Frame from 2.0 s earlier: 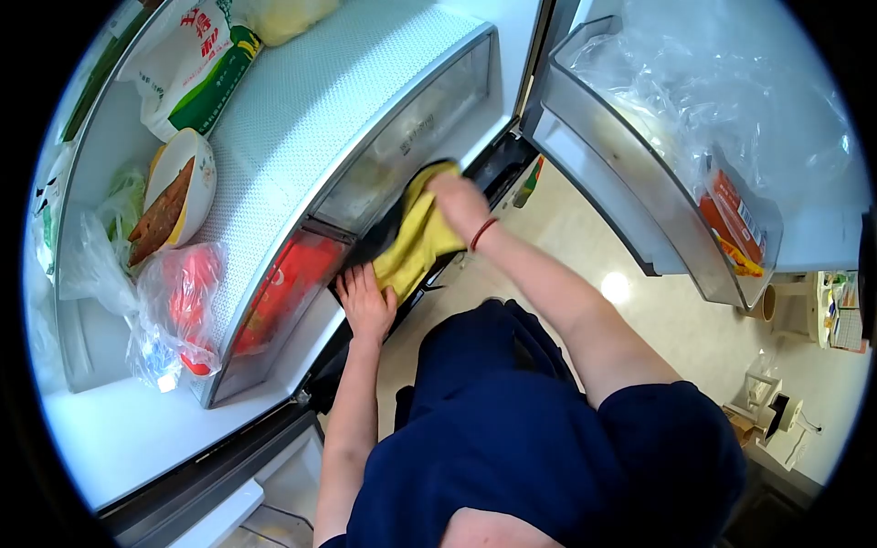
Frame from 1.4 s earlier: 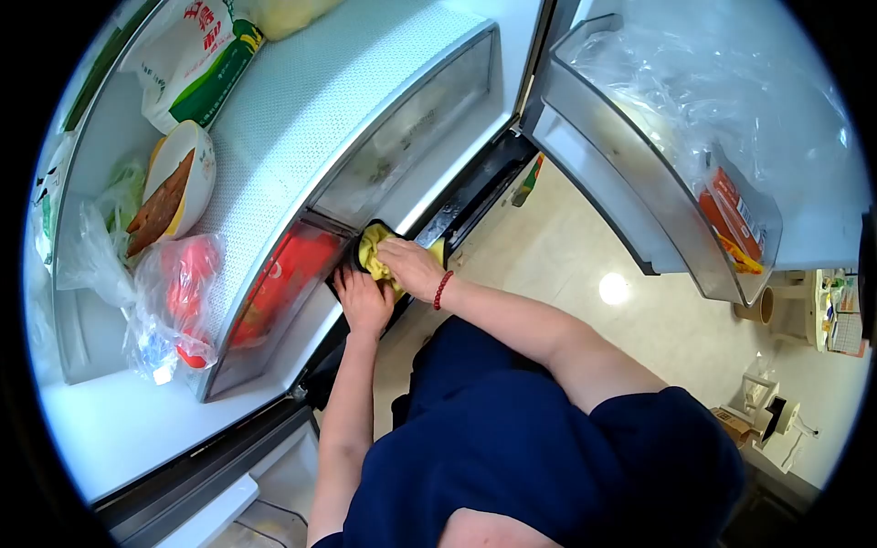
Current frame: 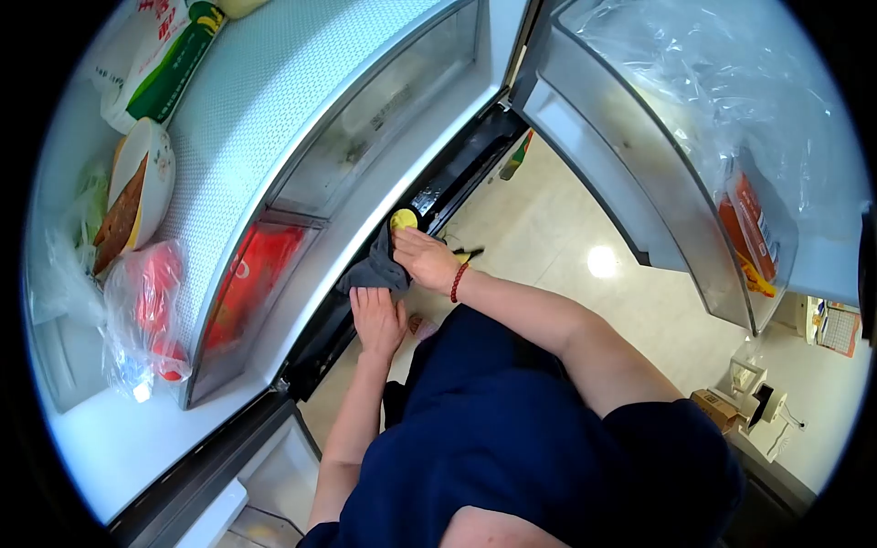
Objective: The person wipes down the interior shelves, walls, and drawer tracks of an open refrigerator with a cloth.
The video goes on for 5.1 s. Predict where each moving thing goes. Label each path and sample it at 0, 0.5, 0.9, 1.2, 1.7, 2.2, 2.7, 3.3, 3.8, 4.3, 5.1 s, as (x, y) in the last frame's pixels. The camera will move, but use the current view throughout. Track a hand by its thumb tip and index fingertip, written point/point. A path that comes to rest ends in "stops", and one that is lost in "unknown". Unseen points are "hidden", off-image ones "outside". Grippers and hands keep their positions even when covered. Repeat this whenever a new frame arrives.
yellow and gray cleaning cloth: (384, 263) (446, 176) (404, 263) (452, 216) (439, 226) (429, 283) (417, 258) (454, 283) (473, 194) (468, 192) (449, 277)
left hand: (400, 299)/(387, 281) (451, 220)/(446, 200) (397, 287)/(391, 272) (433, 258)/(430, 244) (417, 273)/(416, 270) (422, 318)/(420, 307) (407, 290)/(400, 286) (433, 305)/(427, 302) (458, 228)/(449, 225) (453, 219)/(442, 214) (412, 272)/(414, 273)
right hand: (403, 263)/(401, 258) (464, 179)/(463, 173) (441, 258)/(434, 255) (485, 186)/(479, 171) (441, 227)/(453, 204) (439, 274)/(429, 275) (429, 257)/(435, 231) (455, 269)/(447, 265) (505, 172)/(514, 143) (478, 175)/(493, 157) (508, 242)/(499, 234)

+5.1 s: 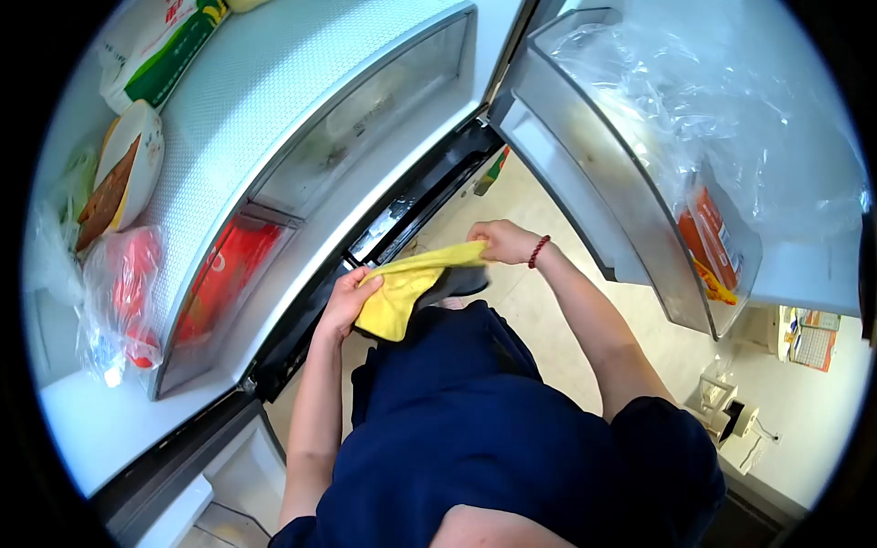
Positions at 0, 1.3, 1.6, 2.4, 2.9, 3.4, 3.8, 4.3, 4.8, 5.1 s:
yellow and gray cleaning cloth: (418, 284) (301, 336) (281, 357) (331, 446) (336, 453) (338, 473) (321, 488) (336, 434) (267, 347) (261, 338)
left hand: (382, 277)/(384, 278) (316, 348)/(276, 350) (276, 364)/(249, 371) (302, 455)/(304, 437) (310, 473)/(322, 449) (330, 488)/(333, 486) (324, 526)/(317, 526) (324, 475)/(316, 474) (268, 346)/(243, 353) (239, 339)/(219, 357)
right hand: (476, 253)/(469, 245) (342, 334)/(310, 313) (297, 350)/(275, 345) (340, 435)/(304, 421) (306, 451)/(318, 449) (311, 463)/(323, 456) (289, 442)/(291, 439) (328, 368)/(316, 362) (308, 351)/(274, 338) (304, 348)/(268, 335)

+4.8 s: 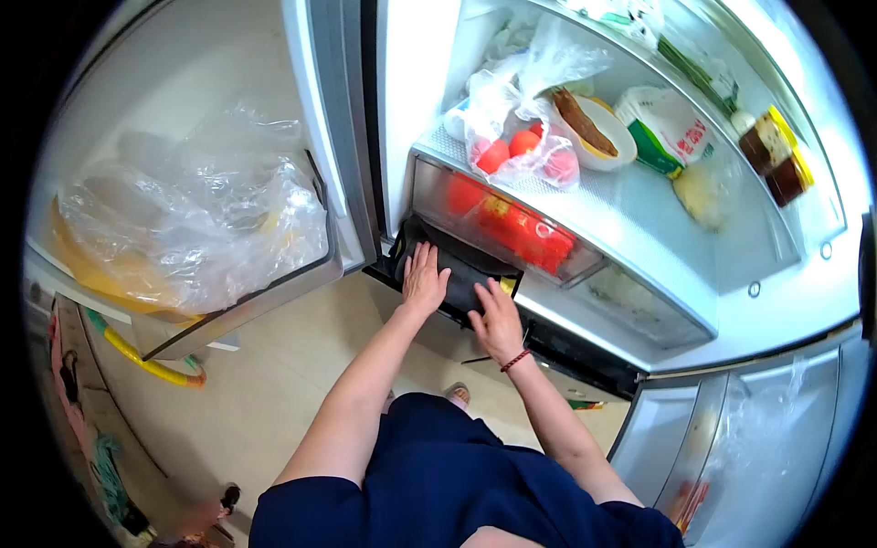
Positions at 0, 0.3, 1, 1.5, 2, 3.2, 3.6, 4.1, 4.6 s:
yellow and gray cleaning cloth: (458, 274) (459, 266) (462, 272) (497, 285) (556, 316) (605, 333) (625, 373) (565, 346) (598, 369)
left hand: (449, 272)/(432, 246) (444, 240)/(419, 218) (439, 255)/(427, 229) (487, 270)/(478, 247) (563, 320)/(566, 299) (593, 341)/(601, 320) (609, 372)/(622, 367) (538, 354)/(550, 341) (560, 369)/(572, 360)
right hand: (473, 316)/(482, 285) (464, 310)/(472, 275) (478, 316)/(479, 290) (515, 328)/(519, 303) (570, 346)/(580, 333) (603, 337)/(609, 335) (622, 380)/(628, 381) (573, 358)/(581, 357) (583, 375)/(592, 371)

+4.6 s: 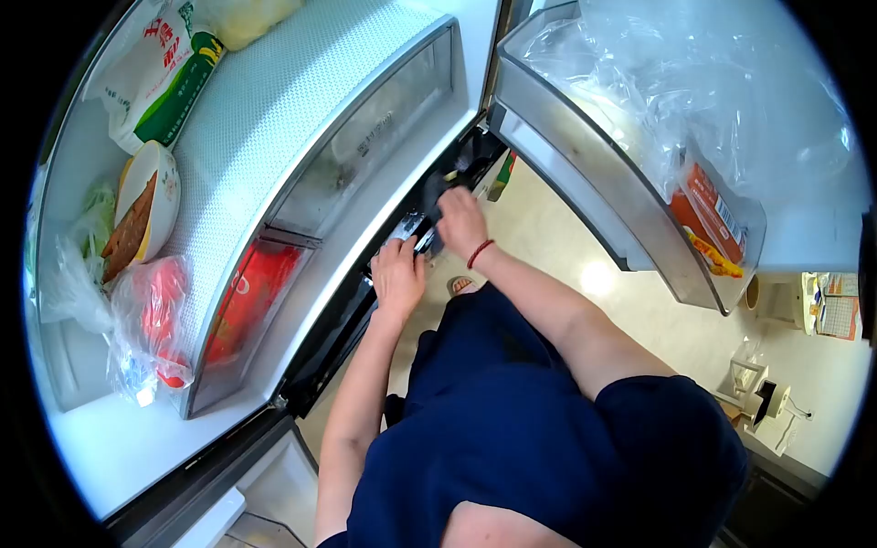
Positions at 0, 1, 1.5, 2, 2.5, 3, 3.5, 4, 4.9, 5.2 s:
yellow and gray cleaning cloth: (443, 196) (425, 195) (436, 183) (392, 215) (320, 177) (216, 292) (294, 188) (237, 315) (311, 320) (347, 405)
left hand: (421, 259)/(414, 240) (365, 284)/(349, 260) (365, 272)/(346, 248) (346, 290)/(329, 256) (275, 271)/(236, 237) (217, 348)/(190, 339) (245, 335)/(212, 319) (225, 390)/(215, 385) (267, 397)/(251, 391) (278, 413)/(265, 408)
right hand: (443, 218)/(442, 206) (431, 179)/(419, 170) (439, 161)/(426, 155) (397, 225)/(380, 215) (320, 138)/(315, 119) (225, 340)/(197, 334) (289, 197)/(269, 171) (249, 339)/(220, 353) (318, 316)/(304, 321) (321, 389)/(310, 389)

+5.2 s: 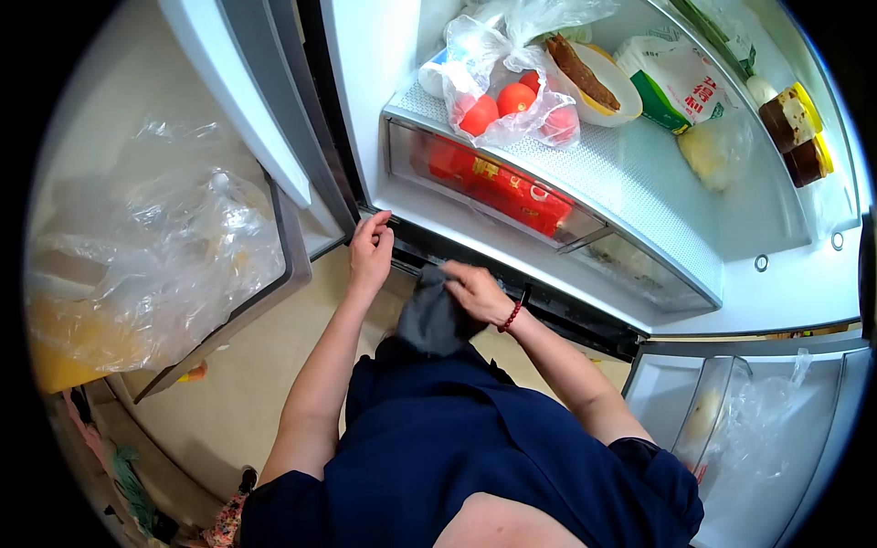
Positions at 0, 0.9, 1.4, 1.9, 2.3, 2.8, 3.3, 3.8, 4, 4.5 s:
yellow and gray cleaning cloth: (436, 312) (476, 292) (453, 247) (394, 233) (494, 275) (517, 325) (471, 326) (498, 279) (516, 291) (586, 316)
left hand: (387, 230)/(387, 212) (429, 240)/(425, 247) (365, 285)/(351, 264) (379, 258)/(374, 230) (466, 288)/(474, 273) (507, 325)/(507, 314) (459, 278)/(461, 287) (478, 300)/(488, 271) (499, 310)/(512, 282) (565, 327)/(583, 315)
right hand: (448, 284)/(439, 269) (496, 284)/(482, 274) (472, 231)/(461, 219) (390, 263)/(387, 239) (483, 298)/(481, 276) (520, 334)/(516, 324) (494, 331)/(488, 312) (488, 302)/(496, 277) (520, 310)/(519, 289) (582, 327)/(589, 319)

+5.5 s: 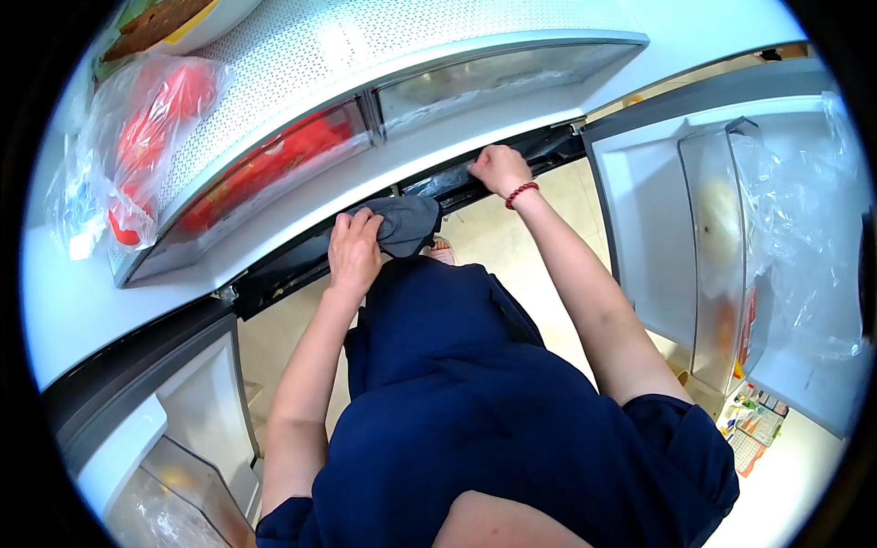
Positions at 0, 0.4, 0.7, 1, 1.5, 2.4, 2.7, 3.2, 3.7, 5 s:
yellow and gray cleaning cloth: (400, 225) (404, 223) (422, 218) stops
left hand: (371, 239)/(379, 219) (376, 233)/(384, 213) (400, 221)/(406, 206) stops
right hand: (468, 171)/(481, 171) (464, 171)/(477, 175) (451, 175)/(468, 178) (471, 169)/(486, 174) (465, 171)/(477, 173) (466, 168)/(485, 173) (468, 165)/(487, 171) (469, 167)/(488, 170) (453, 172)/(473, 179) (452, 175)/(455, 175)

